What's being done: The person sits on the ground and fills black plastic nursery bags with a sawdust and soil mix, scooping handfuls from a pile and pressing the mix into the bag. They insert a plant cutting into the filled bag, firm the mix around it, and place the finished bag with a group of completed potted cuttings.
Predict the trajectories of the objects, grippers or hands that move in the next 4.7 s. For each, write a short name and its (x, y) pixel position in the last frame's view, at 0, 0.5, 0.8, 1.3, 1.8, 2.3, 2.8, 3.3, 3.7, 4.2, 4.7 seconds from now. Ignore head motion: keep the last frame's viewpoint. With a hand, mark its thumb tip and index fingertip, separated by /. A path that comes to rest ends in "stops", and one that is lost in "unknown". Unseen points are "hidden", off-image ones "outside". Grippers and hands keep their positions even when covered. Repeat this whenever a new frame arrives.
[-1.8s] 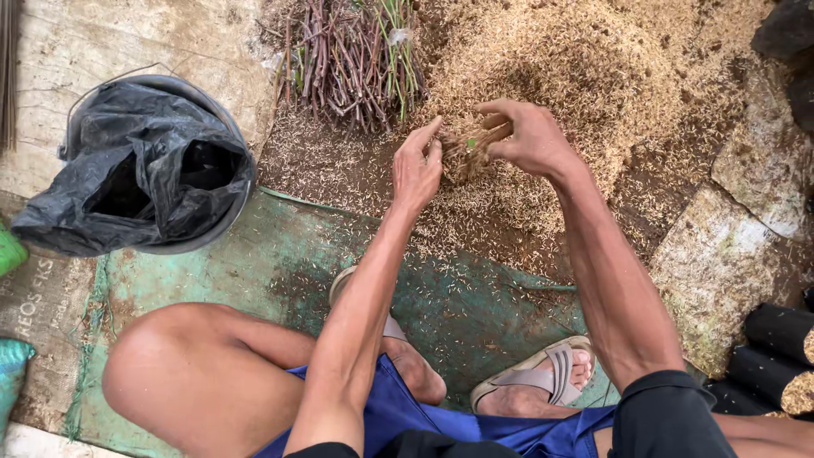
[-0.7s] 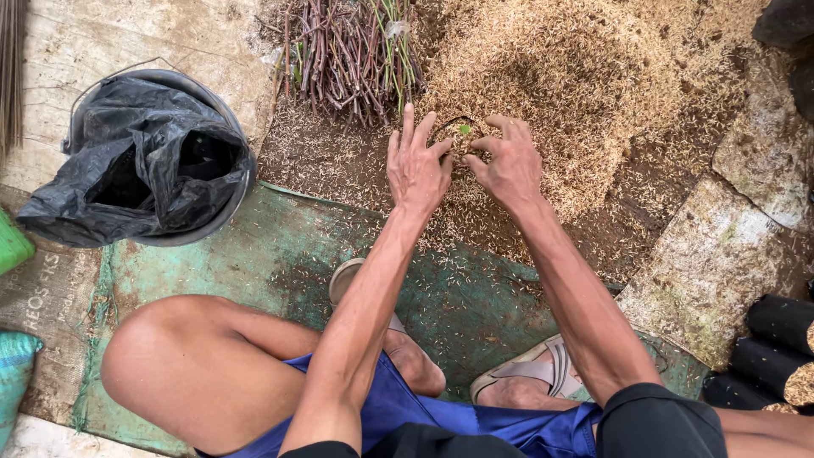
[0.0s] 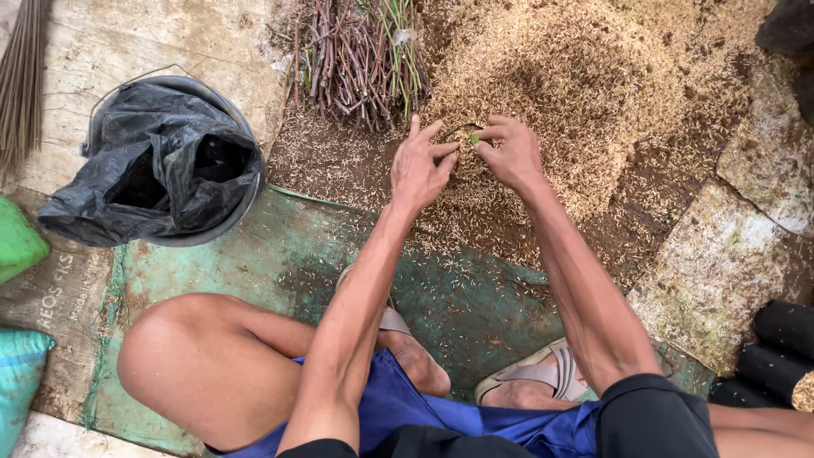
filled black nursery bag with leafy cutting: (466, 148) (464, 153) (469, 151) (464, 156) (517, 143) (566, 162) (698, 221) outside (714, 263) outside outside
left hand: (457, 158)/(459, 146) (441, 149)/(434, 147) (431, 154)/(435, 162) (444, 163)/(436, 169) (466, 122)/(496, 139) (523, 145)/(553, 154) (627, 180)/(654, 181) outside/(774, 232) (706, 250)/(677, 236) outside outside
right hand: (482, 145)/(475, 137) (482, 152)/(491, 152) (493, 149)/(495, 159) (488, 165)/(479, 176) (565, 137)/(554, 160) (687, 157)/(654, 126) (764, 230)/(719, 200) outside (735, 272)/(725, 259) (810, 286)/outside (767, 292)/outside

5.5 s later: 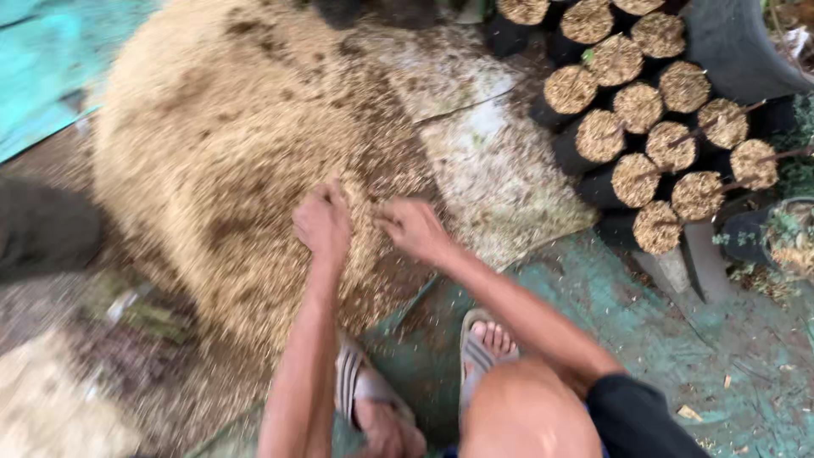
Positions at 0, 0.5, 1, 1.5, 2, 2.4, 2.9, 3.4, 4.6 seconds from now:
right hand: (385, 218)/(384, 211) (236, 220)/(287, 215) unknown

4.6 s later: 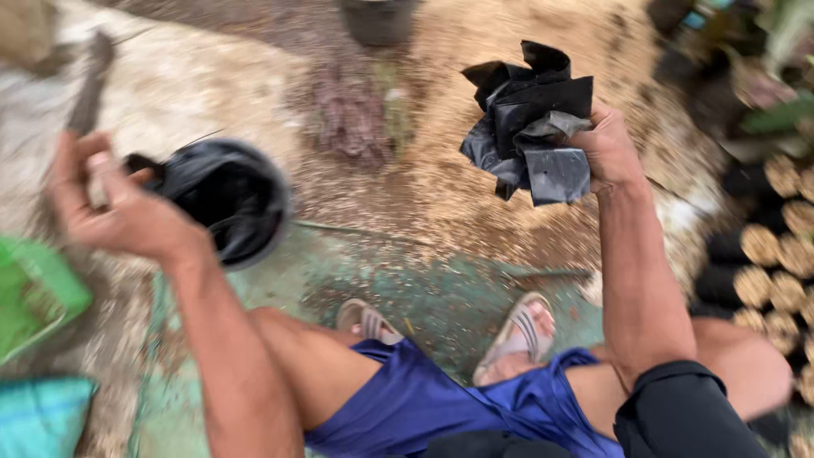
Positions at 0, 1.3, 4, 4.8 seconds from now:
bunch of flat black nursery bags: (528, 125) (593, 232) (694, 243) (599, 221)
left hand: (102, 159)/(64, 132) (421, 128)/(423, 115) (553, 141)/(554, 116) (475, 162)/(474, 148)
right hand: (551, 137)/(550, 113) (660, 221)/(665, 230) unknown

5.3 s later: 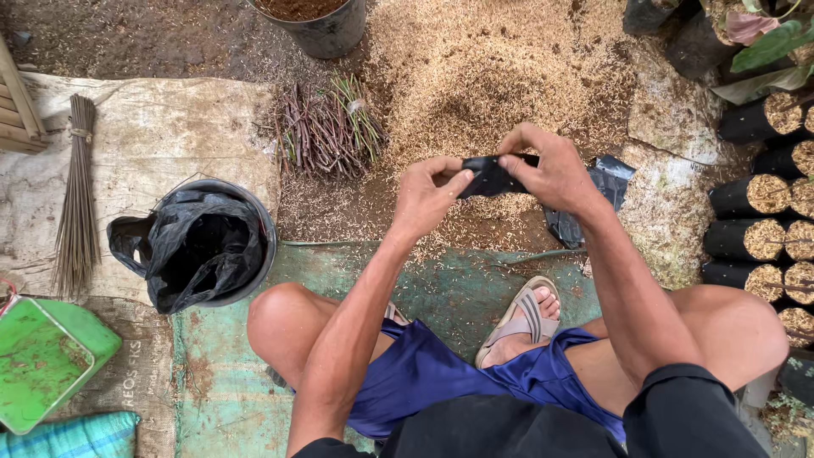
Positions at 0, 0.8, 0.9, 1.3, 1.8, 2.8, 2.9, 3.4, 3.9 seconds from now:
single black nursery bag: (493, 176) (472, 163) (481, 167) (470, 186) (473, 187) (465, 186) (467, 184) (460, 176) (453, 165)
left hand: (466, 177)/(466, 169) (473, 181)/(471, 171) (474, 182)/(470, 171) (466, 181)/(467, 181) (470, 180)/(466, 168) (457, 175)/(454, 165) (467, 182)/(454, 165) (449, 183)/(447, 162) (417, 173)/(414, 147)
right hand: (503, 161)/(507, 149) (478, 179)/(479, 179) (476, 180)/(477, 181) (472, 188)/(480, 187) (480, 182)/(488, 167) (477, 180)/(476, 173) (474, 177)/(474, 173) (483, 179)/(485, 159) (499, 164)/(496, 155)

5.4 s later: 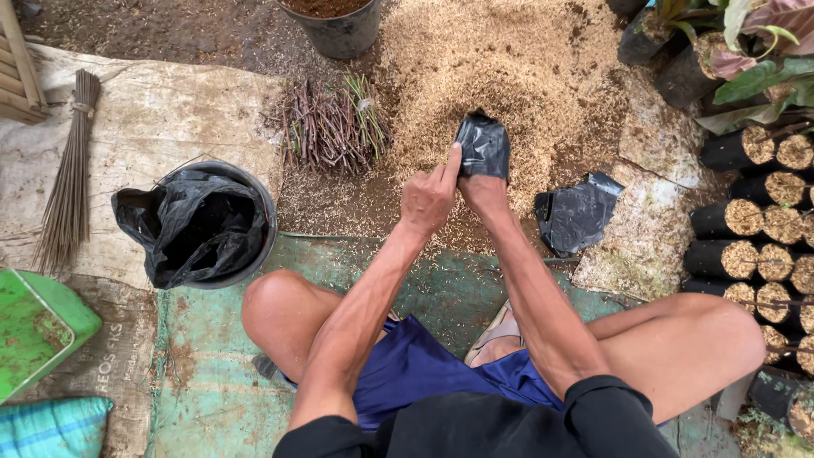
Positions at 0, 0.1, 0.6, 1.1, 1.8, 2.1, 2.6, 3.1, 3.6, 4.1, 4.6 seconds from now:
single black nursery bag: (482, 145) (484, 146) (497, 139) (492, 150) (459, 151) (383, 144) (394, 191) (421, 204) (429, 191) (420, 198) (429, 195)
left hand: (451, 168)/(456, 142) (453, 171)/(457, 144) (470, 167)/(457, 128) (451, 171)/(449, 121) (431, 160)/(431, 140) (366, 141)/(363, 116) (371, 174)/(371, 170) (405, 186)/(404, 183) (409, 176)/(405, 180) (404, 180)/(400, 181) (412, 177)/(408, 176)
right hand: (459, 162)/(457, 154) (463, 155)/(463, 149) (502, 126)/(495, 121) (474, 134)/(482, 126) (439, 158)/(430, 161) (398, 240)/(394, 207) (405, 210)/(391, 194) (460, 135)/(470, 106) (463, 157)/(464, 132) (448, 102)/(472, 98) (442, 119)/(439, 96)

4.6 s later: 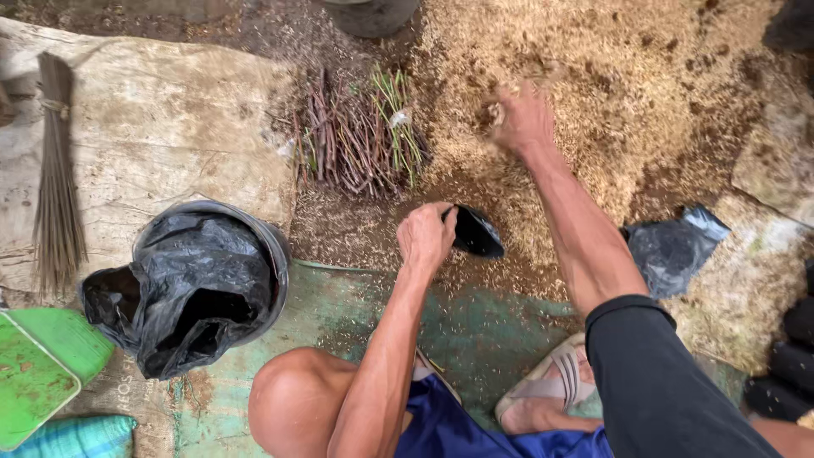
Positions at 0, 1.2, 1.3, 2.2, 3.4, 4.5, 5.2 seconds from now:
right hand: (498, 125)/(496, 92) (600, 93)/(615, 93) (609, 99)/(617, 94) (597, 88)/(590, 103) (609, 157)/(587, 165) (493, 210)/(489, 203) (501, 167)/(514, 142)

